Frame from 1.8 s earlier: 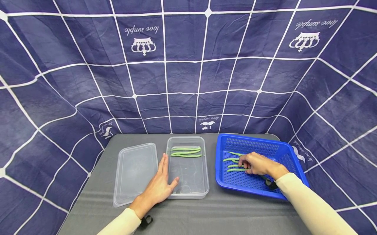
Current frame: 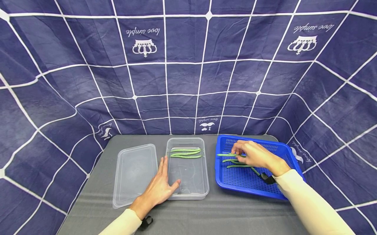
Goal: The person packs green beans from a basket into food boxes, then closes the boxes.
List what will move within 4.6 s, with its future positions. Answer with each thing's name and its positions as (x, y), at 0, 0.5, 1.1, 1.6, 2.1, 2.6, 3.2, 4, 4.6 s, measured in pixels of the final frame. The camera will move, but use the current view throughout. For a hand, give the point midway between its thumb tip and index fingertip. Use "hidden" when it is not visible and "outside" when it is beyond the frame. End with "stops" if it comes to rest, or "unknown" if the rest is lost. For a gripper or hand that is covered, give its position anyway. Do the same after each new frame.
green bean: (236, 155) (223, 152) (206, 150) (192, 150) (186, 151) (184, 154) (184, 157) (186, 161) (186, 161)
right hand: (235, 158) (222, 155) (204, 152) (189, 152) (181, 154) (181, 157) (183, 159) (186, 155) (197, 150)

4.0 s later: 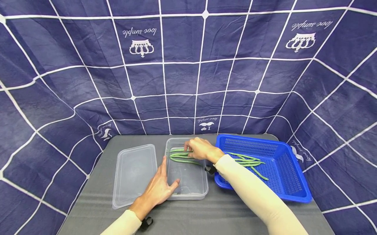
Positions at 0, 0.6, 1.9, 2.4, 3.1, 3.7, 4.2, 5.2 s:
green bean: (244, 166) (244, 166) (244, 166) (244, 166) (241, 166) (241, 168) (242, 167) (238, 158)
right hand: (185, 155) (196, 150) (237, 157) (240, 167) (239, 168) (243, 169) (243, 170) (237, 161)

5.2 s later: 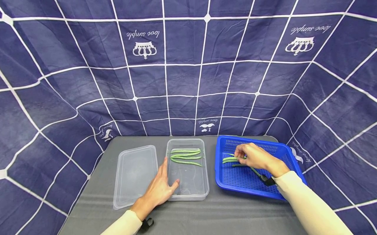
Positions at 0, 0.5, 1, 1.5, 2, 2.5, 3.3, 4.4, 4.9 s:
green bean: (239, 158) (231, 157) (221, 155) (206, 155) (193, 155) (185, 157) (185, 163) stops
right hand: (237, 162) (229, 160) (218, 158) (203, 157) (186, 159) (180, 161) (181, 166) (184, 162) (194, 158)

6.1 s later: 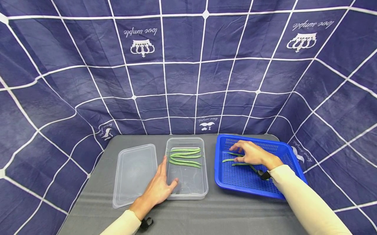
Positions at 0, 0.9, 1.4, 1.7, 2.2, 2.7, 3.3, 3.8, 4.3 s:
green bean: (236, 160) (236, 159) (237, 158) (237, 158) (237, 154) (235, 152) (227, 150) (214, 152) (199, 156)
right hand: (231, 157) (234, 160) (234, 160) (235, 159) (237, 157) (234, 156) (225, 153) (211, 156) (196, 159)

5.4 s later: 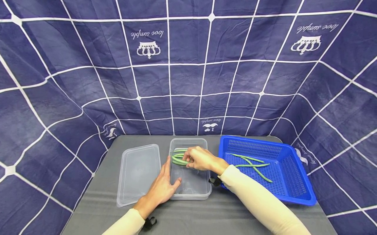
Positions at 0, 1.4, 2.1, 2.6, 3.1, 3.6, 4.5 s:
right hand: (183, 166) (184, 167) (190, 163) (200, 160) (217, 155) (233, 156) (249, 169)

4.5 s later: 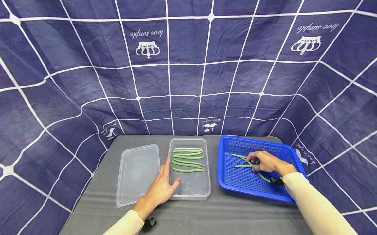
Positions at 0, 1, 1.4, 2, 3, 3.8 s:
green bean: (252, 166) (252, 166) (250, 164) (246, 162) (232, 156) (213, 162)
right hand: (249, 169) (251, 169) (250, 166) (245, 164) (229, 159) (210, 167)

